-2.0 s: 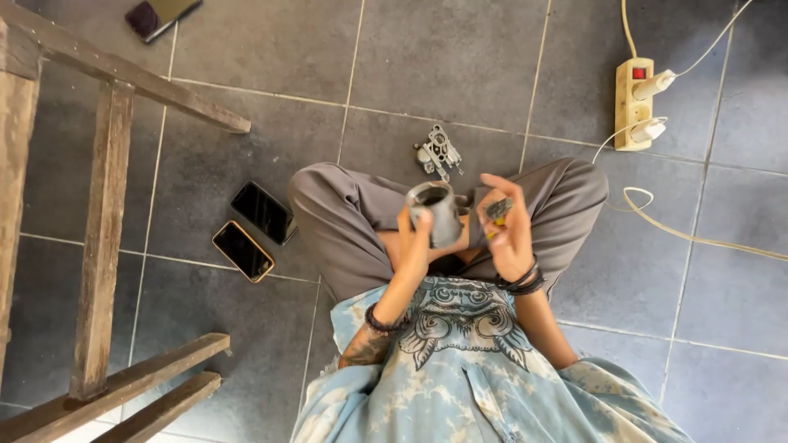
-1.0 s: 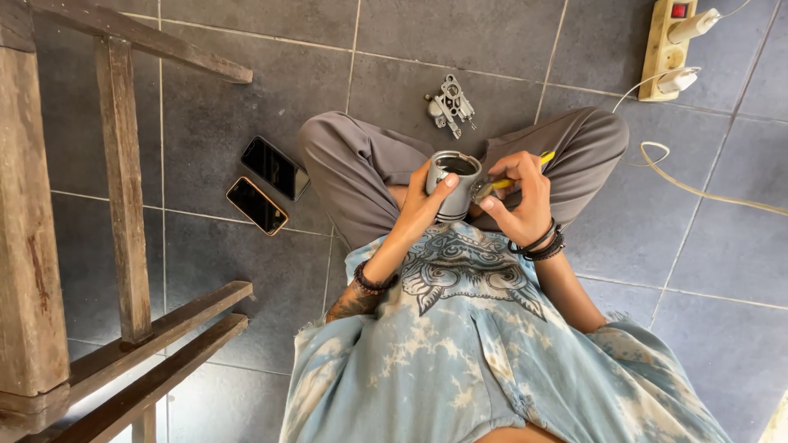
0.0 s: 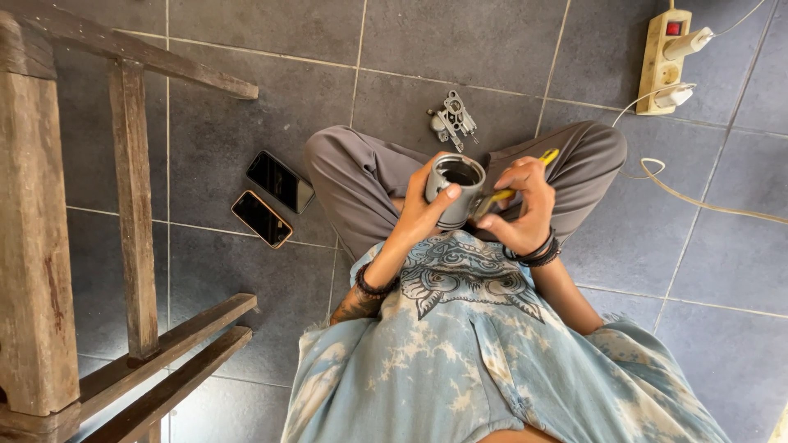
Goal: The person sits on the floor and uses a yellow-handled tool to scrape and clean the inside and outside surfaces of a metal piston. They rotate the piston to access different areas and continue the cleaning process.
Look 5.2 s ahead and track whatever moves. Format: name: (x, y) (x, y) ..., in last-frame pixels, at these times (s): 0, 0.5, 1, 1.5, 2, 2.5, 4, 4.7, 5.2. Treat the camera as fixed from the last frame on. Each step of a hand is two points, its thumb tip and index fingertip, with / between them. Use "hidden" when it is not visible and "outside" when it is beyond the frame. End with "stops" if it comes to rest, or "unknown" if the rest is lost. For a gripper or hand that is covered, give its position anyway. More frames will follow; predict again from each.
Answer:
silver metal piston: (454, 190) (451, 190) (449, 191) (456, 193) (443, 191) (445, 189) (434, 182) (423, 198) (431, 194)
yellow-handled wire brush: (513, 187) (509, 189) (515, 184) (504, 190) (519, 176) (515, 183) (494, 190) (476, 206) (486, 206)
left hand: (464, 183)/(469, 161) (460, 185)/(464, 162) (456, 183)/(464, 164) (465, 189)/(471, 165) (450, 185)/(457, 156) (417, 178)/(456, 156) (435, 191)/(438, 142) (439, 220)/(433, 168) (438, 202)/(437, 157)
right hand: (478, 229)/(499, 186) (467, 235)/(491, 192) (481, 219)/(508, 181) (464, 240)/(488, 193) (480, 202)/(510, 172) (468, 224)/(499, 186) (457, 233)/(482, 206) (481, 220)/(472, 192) (472, 230)/(487, 192)

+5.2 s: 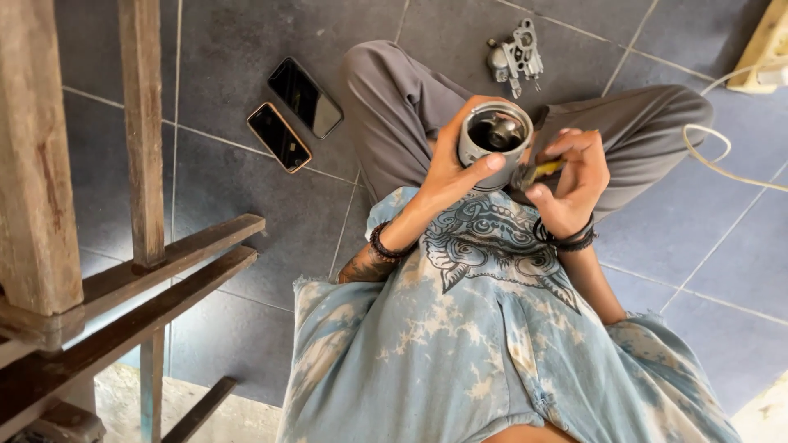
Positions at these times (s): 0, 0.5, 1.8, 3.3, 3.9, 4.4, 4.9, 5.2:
silver metal piston: (495, 143) (502, 139) (501, 143) (506, 145) (503, 143) (504, 144) (496, 119) (501, 120)
yellow-handled wire brush: (549, 167) (569, 159) (584, 145) (579, 154) (583, 152) (581, 156) (571, 136) (544, 159)
left hand: (504, 154)/(511, 97) (495, 131)/(519, 91) (488, 129)/(524, 97) (496, 134)/(530, 101) (496, 134)/(527, 101) (493, 132)/(529, 101) (483, 111)/(510, 75) (496, 110)/(504, 68)
right hand: (529, 193)/(551, 150) (499, 218)/(532, 176) (520, 193)/(553, 157) (509, 210)/(545, 172) (515, 202)/(549, 164) (519, 202)/(548, 164) (589, 134)/(600, 109) (554, 152)/(569, 123)

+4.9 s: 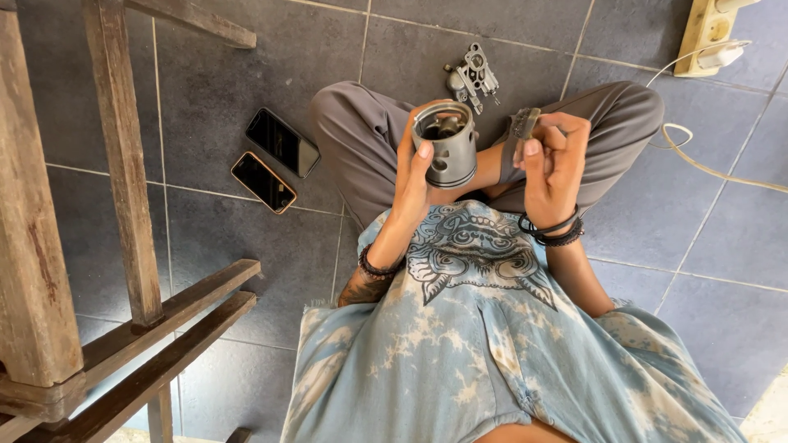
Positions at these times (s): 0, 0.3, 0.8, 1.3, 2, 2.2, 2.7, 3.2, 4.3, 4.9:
yellow-handled wire brush: (522, 148) (501, 172) (500, 181) (506, 180) (493, 194) (501, 182) (504, 181) (509, 177) (497, 194) (507, 179)
left hand: (431, 139)/(453, 103) (447, 135)/(449, 97) (457, 135)/(451, 99) (468, 139)/(465, 102) (448, 133)/(450, 100) (460, 139)/(462, 106) stops
right hand: (537, 143)/(543, 120) (508, 164)/(516, 137) (498, 165)/(501, 137) (504, 161)/(508, 134) (486, 179)/(488, 154) (497, 163)/(502, 137) (500, 165)/(506, 139) (503, 163)/(511, 137) (487, 179)/(495, 156) (500, 163)/(507, 137)

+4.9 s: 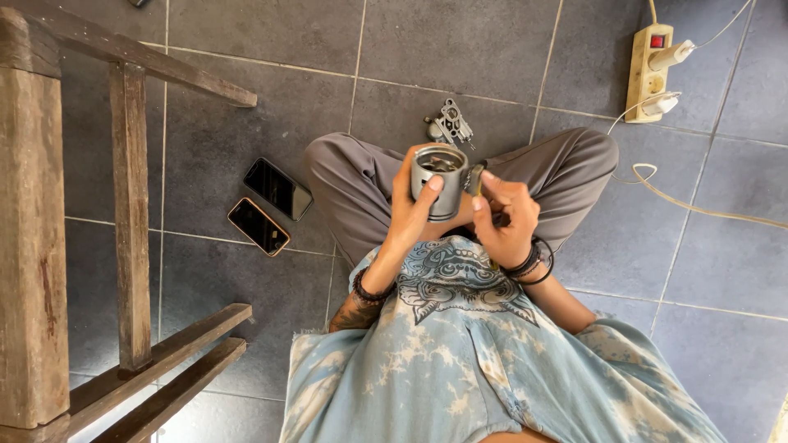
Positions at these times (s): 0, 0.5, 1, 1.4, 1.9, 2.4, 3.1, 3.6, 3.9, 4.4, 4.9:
silver metal piston: (437, 182) (436, 181) (435, 182) (427, 177) (427, 177) (437, 182) (420, 171) (432, 163) (435, 172) (438, 175) (439, 185)
yellow-handled wire brush: (485, 209) (483, 219) (479, 219) (473, 226) (473, 223) (482, 219) (470, 221) (484, 212) stops
left hand: (440, 171)/(445, 143) (436, 166)/(441, 139) (433, 166)/(439, 141) (423, 163)/(428, 138) (428, 164)/(425, 136) (437, 166)/(441, 141) (392, 152)/(432, 147) (436, 159)/(433, 146) (446, 171)/(414, 136) (420, 173)/(434, 132) (446, 202)/(436, 140)
right hand: (478, 195)/(483, 173) (473, 205)/(475, 183) (472, 206)/(474, 182) (464, 217)/(464, 197) (462, 212)/(464, 191) (472, 209)/(475, 185) (462, 214)/(459, 193) (467, 204)/(480, 186) (476, 200)/(476, 212) (479, 204)/(467, 209) (481, 209)/(469, 213)

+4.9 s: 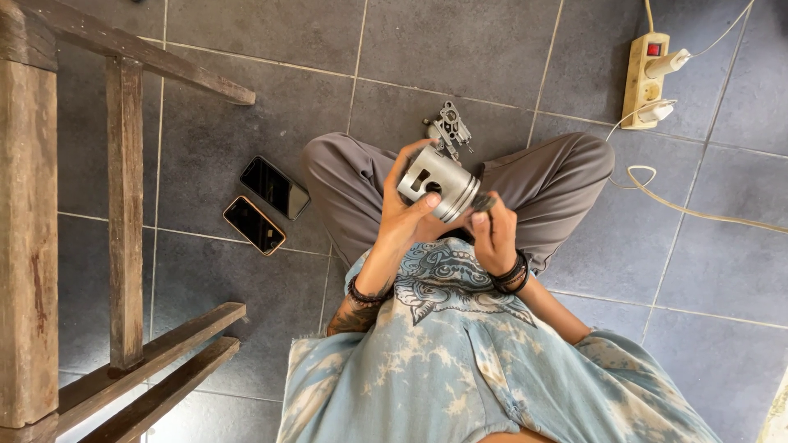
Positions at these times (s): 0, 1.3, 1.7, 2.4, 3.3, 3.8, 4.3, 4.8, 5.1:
silver metal piston: (438, 185) (439, 190) (435, 189) (432, 187) (408, 152) (443, 135) (452, 127) (455, 130) (457, 131)
yellow-handled wire brush: (485, 209) (486, 214) (479, 222) (477, 221) (500, 189) (494, 182) (489, 172) (470, 156) (470, 153)
left hand: (445, 202)/(436, 140) (440, 196)/(432, 156) (436, 196)/(430, 157) (432, 193)/(427, 157) (388, 152)/(413, 151) (455, 151)/(433, 119) (465, 139)/(445, 109) stops
right hand: (479, 210)/(466, 214) (482, 213)/(468, 221) (467, 222)/(460, 227) (467, 217)/(467, 226) (497, 171)/(490, 185) (492, 162)/(477, 166) (482, 158)/(502, 132) (467, 140)/(470, 118) (468, 137)/(464, 118)

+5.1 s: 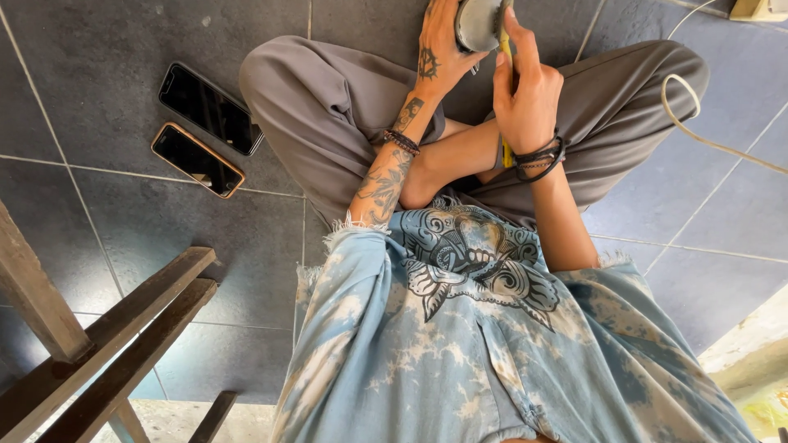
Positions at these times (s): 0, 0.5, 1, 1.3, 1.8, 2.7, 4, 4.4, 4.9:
silver metal piston: (480, 25) (477, 25) (474, 25) (478, 28) (471, 41) (475, 41) (468, 55) (473, 83) (472, 82)
yellow-handled wire brush: (506, 80) (506, 65) (498, 61) (502, 92) (503, 83) (503, 101) (508, 62) (503, 68) (491, 119)
left hand: (499, 38)/outside (499, 35)/outside (496, 37)/outside (494, 36)/outside (495, 50)/(462, 2) (494, 50)/outside (485, 70)/(456, 20) (486, 90)/(477, 59) (488, 91)/(471, 54)
right hand: (506, 53)/(505, 19) (503, 35)/(497, 4) (494, 31)/outside (500, 70)/(499, 37) (504, 66)/(494, 32) (501, 85)/(493, 54) (494, 29)/(489, 9) (509, 64)/(515, 42) (488, 112)/(486, 85)

